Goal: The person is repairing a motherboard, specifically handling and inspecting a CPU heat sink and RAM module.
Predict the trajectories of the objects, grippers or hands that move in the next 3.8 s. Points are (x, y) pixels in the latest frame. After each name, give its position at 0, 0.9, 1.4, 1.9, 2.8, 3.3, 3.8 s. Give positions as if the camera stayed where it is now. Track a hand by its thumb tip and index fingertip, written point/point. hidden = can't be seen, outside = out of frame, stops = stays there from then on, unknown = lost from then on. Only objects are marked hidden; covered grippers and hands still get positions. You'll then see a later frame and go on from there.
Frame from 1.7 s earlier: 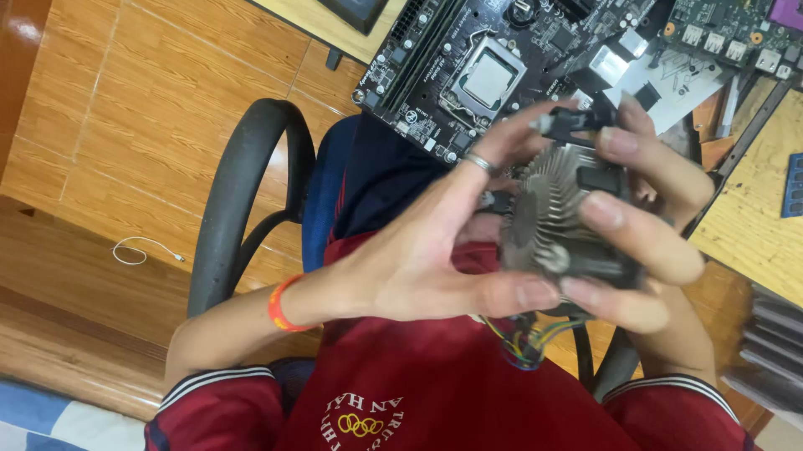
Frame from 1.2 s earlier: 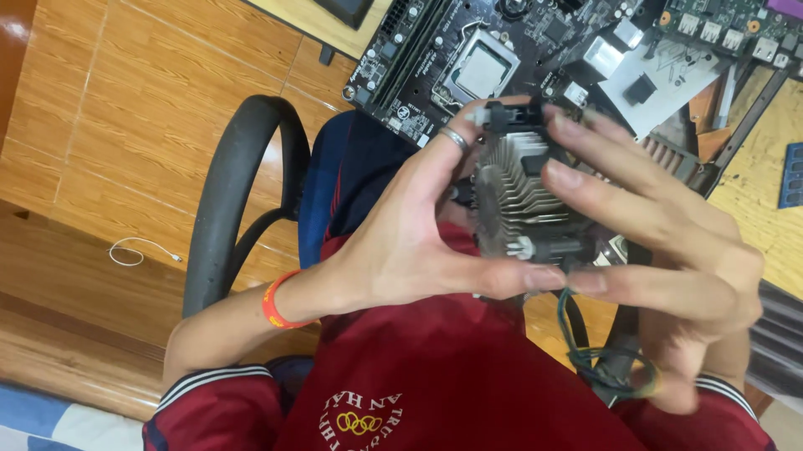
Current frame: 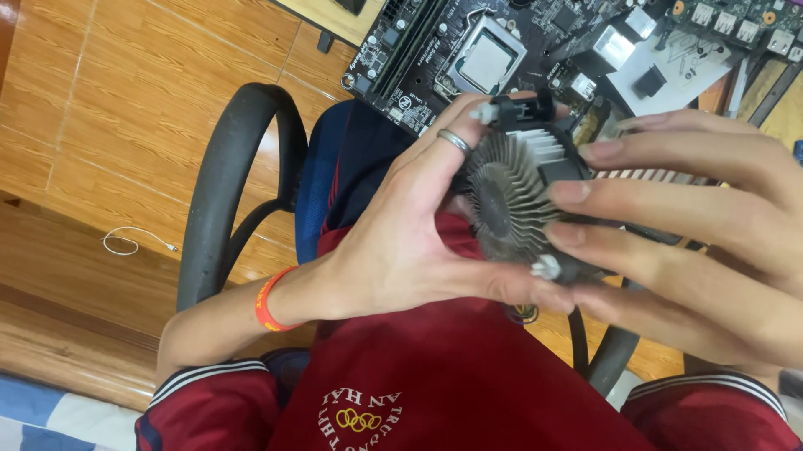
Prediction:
CPU heat sink with fan: (527, 190) (635, 165) (629, 159) (618, 150) (545, 89) (533, 111) (517, 142)
black motherboard with RAM: (502, 53) (502, 53) (531, 82) (501, 86) (455, 99) (448, 115) (433, 122)
left hand: (541, 308)/(530, 119) (404, 2)/outside (429, 77)/(377, 38) (451, 118)/(370, 60) (420, 184)/(395, 144) (447, 191)/(406, 145) (429, 189)/(390, 146)
right hand: (572, 292)/(563, 233) (702, 195)/(699, 166) (678, 115)/(670, 88) (692, 135)/(673, 99) (580, 39)/(576, 39) (541, 32)/(541, 40) (543, 66)/(558, 81)

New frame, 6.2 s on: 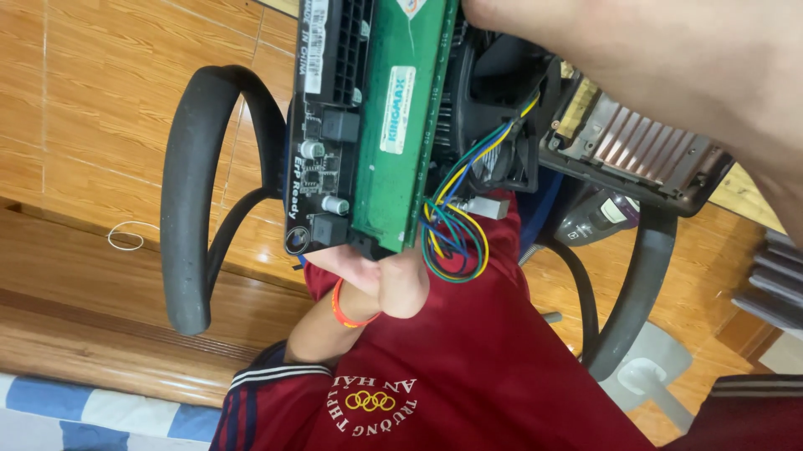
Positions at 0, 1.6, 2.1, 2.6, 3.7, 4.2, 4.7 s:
CPU heat sink with fan: hidden hidden hidden (472, 114) outside (397, 50) (387, 9)
black motherboard with RAM: (383, 113) (346, 89) (332, 79) (372, 71) outside outside outside
left hand: (358, 225)/(324, 196) (364, 183)/(279, 154) (338, 154)/(288, 108) (336, 152)/(326, 100) outside outside outside

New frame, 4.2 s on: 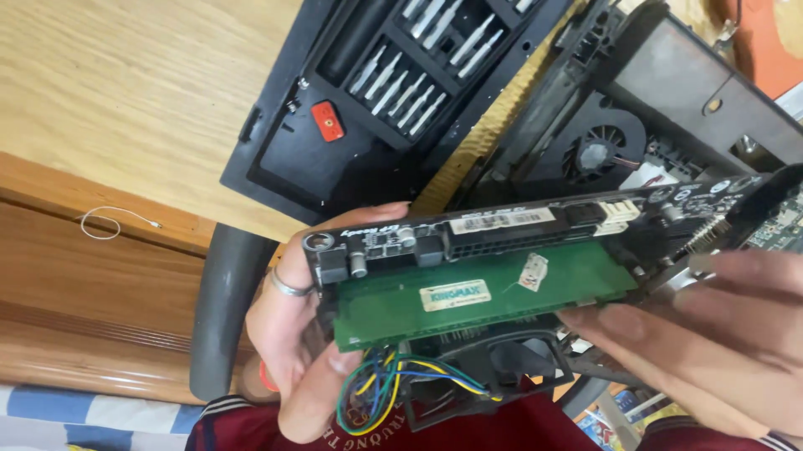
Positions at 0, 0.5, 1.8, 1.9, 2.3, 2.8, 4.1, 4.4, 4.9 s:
CPU heat sink with fan: (474, 373) (479, 377) (478, 396) (501, 391) (499, 398) (482, 432) outside (519, 440) (504, 440)
black motherboard with RAM: (514, 269) (520, 266) (524, 286) (545, 282) (537, 290) (524, 327) (566, 381) (563, 381) (550, 362)
left hand: (352, 350)/(368, 230) (358, 354)/(375, 227) (366, 394)/(381, 245) (375, 408)/(387, 252) (371, 418)/(378, 260) (383, 449)/(376, 255) outside outside/(576, 413) (536, 440)/(572, 435)
right hand: (649, 316)/(609, 325) (614, 306)/(581, 316) unknown

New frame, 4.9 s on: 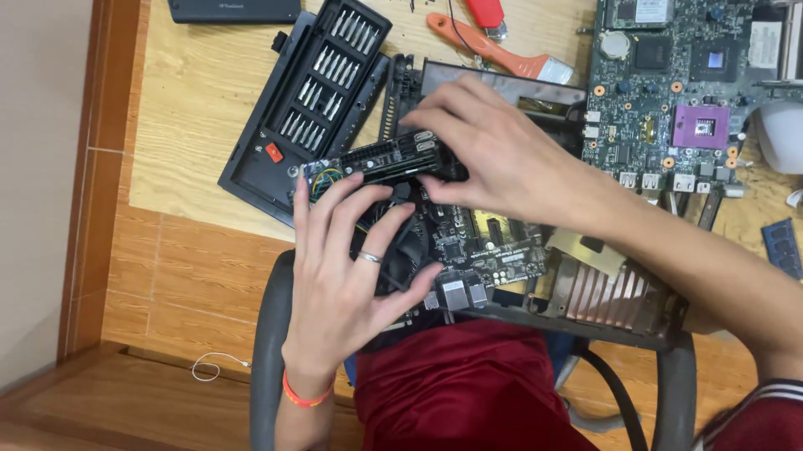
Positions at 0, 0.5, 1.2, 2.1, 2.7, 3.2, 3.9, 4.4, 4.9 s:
CPU heat sink with fan: (389, 244) (379, 249) (358, 277) (371, 264) (370, 256) (374, 254) (377, 257) (382, 257) (384, 257)
black motherboard with RAM: (433, 219) (447, 235) (436, 224) (432, 201) stops
left hand: (435, 267)/(407, 207) (419, 243)/(371, 205) (387, 255)/(363, 248) (392, 315)/(361, 310) (396, 306)/(366, 306) (392, 310)/(366, 305) (409, 310)/(376, 312) (414, 320)/(365, 313) (414, 311)/(366, 309)
right hand: (431, 189)/(412, 123) (436, 208)/(439, 133) (420, 192)/(413, 135) (440, 311)/(426, 287) (430, 316)/(440, 293) (451, 319)/(426, 289) (454, 309)/(452, 285) (447, 321)/(447, 297) (451, 298)/(445, 289)

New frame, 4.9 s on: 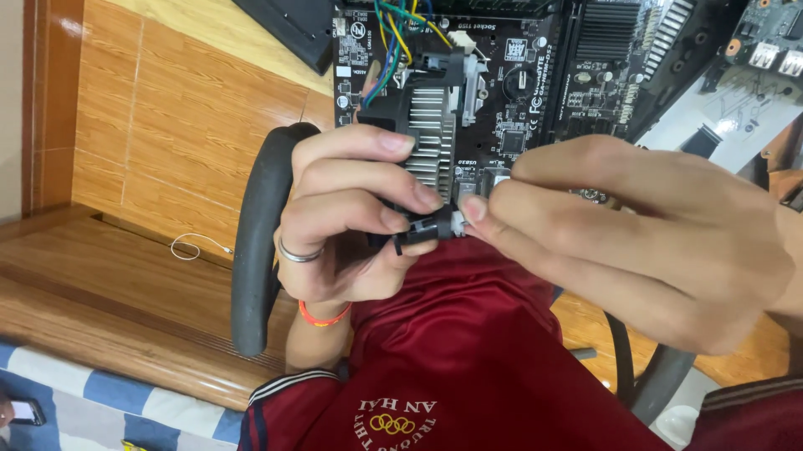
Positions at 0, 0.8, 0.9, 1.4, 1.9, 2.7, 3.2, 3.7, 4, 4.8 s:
CPU heat sink with fan: (420, 144) (415, 134) (419, 132) (423, 134) (446, 130) (440, 129) (452, 159) (470, 162) (479, 153) (482, 145)
left hand: (447, 223)/(386, 211) (465, 228)/(429, 195) (460, 224)/(428, 193) (462, 220)/(433, 192) (450, 221)/(414, 186) (448, 209)/(410, 171) (443, 258)/(431, 224) (443, 258)/(442, 229) (445, 251)/(449, 197) (473, 239)/(450, 180)
right hand: (505, 214)/(503, 200) (546, 234)/(507, 185) (554, 253)/(496, 186) (559, 254)/(498, 191) (542, 239)/(503, 201) (515, 221)/(469, 177) (563, 254)/(509, 230) (511, 257)/(496, 230) (503, 248)/(512, 219) (517, 245)/(506, 197)

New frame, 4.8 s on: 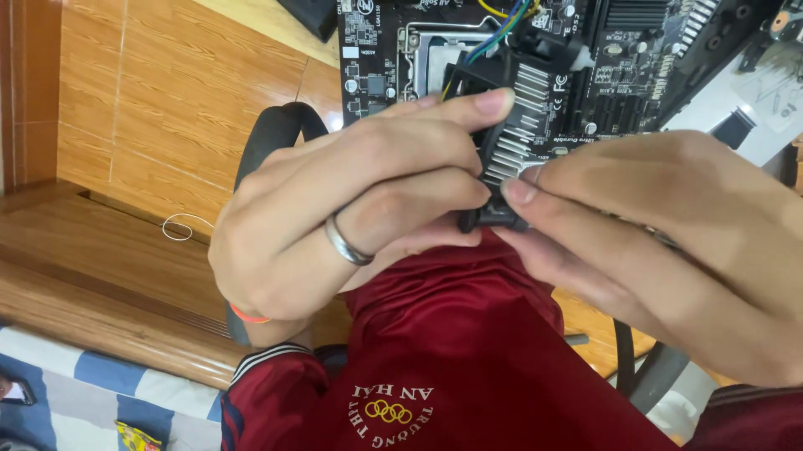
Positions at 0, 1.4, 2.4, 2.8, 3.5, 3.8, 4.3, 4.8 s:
CPU heat sink with fan: (508, 125) (483, 133) (496, 123) (495, 118) (494, 125) (492, 124) (497, 120) (488, 131)
left hand: (496, 232)/(474, 165) (480, 186)/(465, 144) (485, 195)/(481, 142) (512, 209)/(517, 126) (509, 210)/(511, 154) (530, 206)/(524, 152) (542, 234)/(558, 112) (438, 225)/outside
right hand: (538, 237)/(532, 184) (551, 220)/(540, 164) (552, 210)/(549, 163) (555, 209)/(561, 153) (585, 201)/(562, 169) (587, 202)/(556, 170) (583, 178)/(586, 142) (611, 181)/(607, 152)

